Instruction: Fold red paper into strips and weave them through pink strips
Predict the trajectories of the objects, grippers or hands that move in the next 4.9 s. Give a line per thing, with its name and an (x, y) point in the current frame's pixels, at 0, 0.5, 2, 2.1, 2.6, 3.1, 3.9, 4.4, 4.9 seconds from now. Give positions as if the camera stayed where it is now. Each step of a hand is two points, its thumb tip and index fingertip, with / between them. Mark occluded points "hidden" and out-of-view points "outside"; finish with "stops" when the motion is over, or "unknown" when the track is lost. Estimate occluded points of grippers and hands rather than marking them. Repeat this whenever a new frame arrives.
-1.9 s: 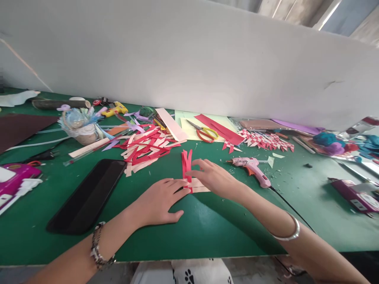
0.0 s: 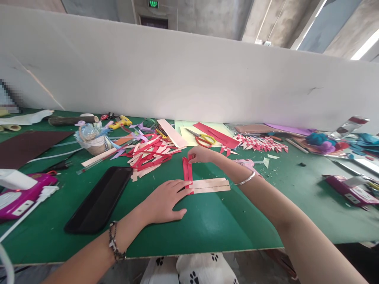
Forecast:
folded red paper strip: hidden hidden hidden (159, 151) (183, 140) (217, 155) (212, 162) (214, 163) (216, 160)
black smartphone: (100, 199) (100, 199) (100, 199) (100, 199) (100, 199) (100, 199) (100, 199) (101, 201) (117, 184)
left hand: (184, 210)/(194, 192) (184, 211)/(194, 192) (183, 211)/(194, 193) (183, 210)/(194, 194) (183, 197)/(192, 191) (181, 185)/(178, 195) (90, 211)/(86, 186) (85, 219)/(84, 188) (131, 196)/(130, 175)
right hand: (189, 163)/(193, 162) (188, 168)/(185, 157) (163, 156)/(161, 149) (163, 158)/(159, 152) (183, 153)/(178, 144) (212, 167)/(208, 163) (207, 174)/(207, 173) (209, 174)/(202, 168) (212, 173)/(206, 168)

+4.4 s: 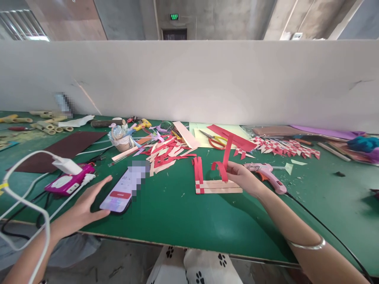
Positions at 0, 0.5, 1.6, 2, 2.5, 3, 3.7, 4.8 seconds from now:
folded red paper strip: (225, 163) (227, 160) (226, 162) (226, 162) (223, 163) (220, 168) (219, 169) (222, 165)
black smartphone: (126, 189) (138, 175) (131, 179) stops
left hand: (114, 201)/(114, 176) (149, 186)/(149, 168) (205, 171)/(212, 165) (207, 175)/(211, 172) (129, 200)/(131, 189) (128, 161)/(130, 152) (137, 158)/(139, 154) (176, 169)/(181, 157)
right hand: (220, 173)/(213, 167) (223, 172)/(217, 167) (220, 173)/(215, 167) (219, 171)/(216, 165) (217, 171)/(214, 169) (215, 175)/(211, 173) (213, 175)/(210, 176) (217, 172)/(212, 169)

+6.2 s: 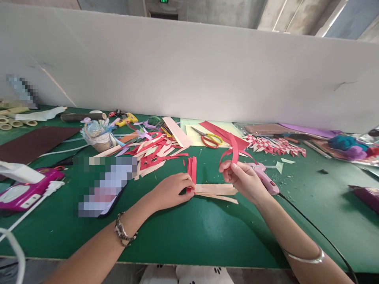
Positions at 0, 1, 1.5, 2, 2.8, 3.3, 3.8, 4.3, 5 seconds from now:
woven piece of pink and red paper strips: (205, 190) (207, 191) (206, 190) (206, 189) (188, 192) (188, 191) (189, 189) (187, 193) (189, 196)
folded red paper strip: (235, 152) (220, 157) (221, 158) (225, 161) (217, 176) (216, 182) (217, 185) (217, 185) (222, 185)
left hand: (194, 192)/(194, 195) (192, 193)/(192, 194) (195, 198)/(193, 193) (189, 193)/(191, 192) (172, 197)/(169, 202) (177, 196)/(173, 196) (176, 193)/(174, 196) (180, 203)/(176, 195) (208, 193)/(213, 187)
right hand: (231, 163)/(222, 170) (220, 176)/(210, 176) (220, 177)/(210, 178) (224, 171)/(215, 175) (227, 196)/(226, 204) (226, 195)/(225, 202) (227, 197)/(225, 203) (227, 197)/(225, 203) (231, 199)/(229, 204)

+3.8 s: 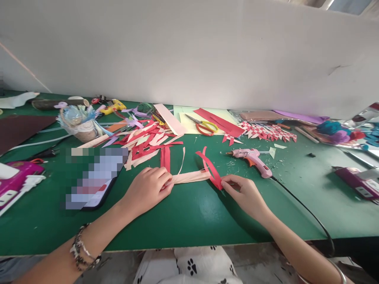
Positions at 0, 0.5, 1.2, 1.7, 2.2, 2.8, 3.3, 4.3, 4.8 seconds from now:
left hand: (171, 182)/(168, 185) (175, 191)/(170, 183) (203, 180)/(208, 173) (206, 185)/(205, 182) (209, 183)/(194, 181) (209, 182)/(197, 184) (206, 182)/(197, 184) (206, 178)/(194, 175) (207, 170)/(198, 177)
right hand: (223, 182)/(220, 188) (222, 183)/(220, 189) (226, 184)/(224, 189) (225, 184)/(223, 190) (223, 187)/(220, 190) (213, 194)/(210, 194) (211, 192)/(210, 195) (212, 185)/(214, 186) (211, 185)/(211, 183)

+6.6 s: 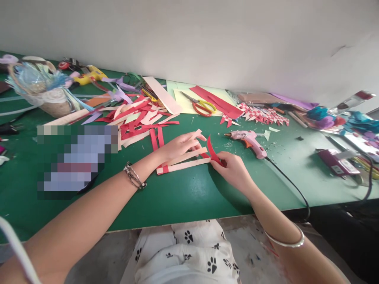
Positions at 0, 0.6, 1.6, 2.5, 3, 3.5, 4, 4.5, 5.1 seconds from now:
left hand: (200, 139)/(206, 142) (199, 143)/(204, 137) (197, 132)/(204, 136) (201, 144)/(205, 137) (201, 146)/(206, 137) (204, 146)/(200, 148) (203, 141)/(200, 146) (194, 143)/(196, 146) (196, 144)/(199, 139)
right hand: (213, 161)/(220, 169) (211, 162)/(209, 164) (211, 164)/(209, 159) (210, 165)/(209, 160) (210, 165)/(209, 158) (209, 165)/(208, 159) (205, 163)/(205, 161) (203, 161)/(204, 162) (202, 156)/(202, 157)

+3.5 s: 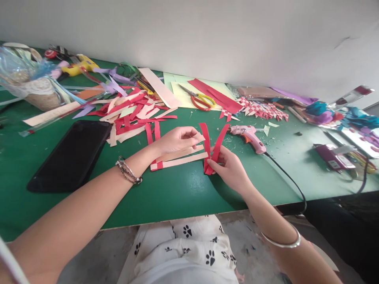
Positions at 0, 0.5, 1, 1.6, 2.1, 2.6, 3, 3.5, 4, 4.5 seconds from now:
folded red paper strip: (211, 153) (208, 152) (205, 151) (204, 148) (200, 144) (199, 143) (198, 141) (196, 138) (196, 138) (196, 135)
left hand: (203, 141)/(198, 143) (202, 136)/(198, 142) (193, 138)/(194, 141) (194, 139)/(197, 134) (188, 135)/(196, 129) (187, 134)/(194, 124) (192, 134)/(194, 121) (194, 137)/(194, 125) (187, 137)/(189, 129) (189, 140)/(192, 139)
right hand: (207, 161)/(207, 154) (203, 159)/(203, 157) (202, 157)/(202, 158) (200, 152)/(200, 153) (198, 146)/(200, 153) (196, 144)/(204, 153) (197, 143)/(201, 152) (194, 138)/(198, 146) (197, 140)/(198, 145) (194, 139)/(197, 145)

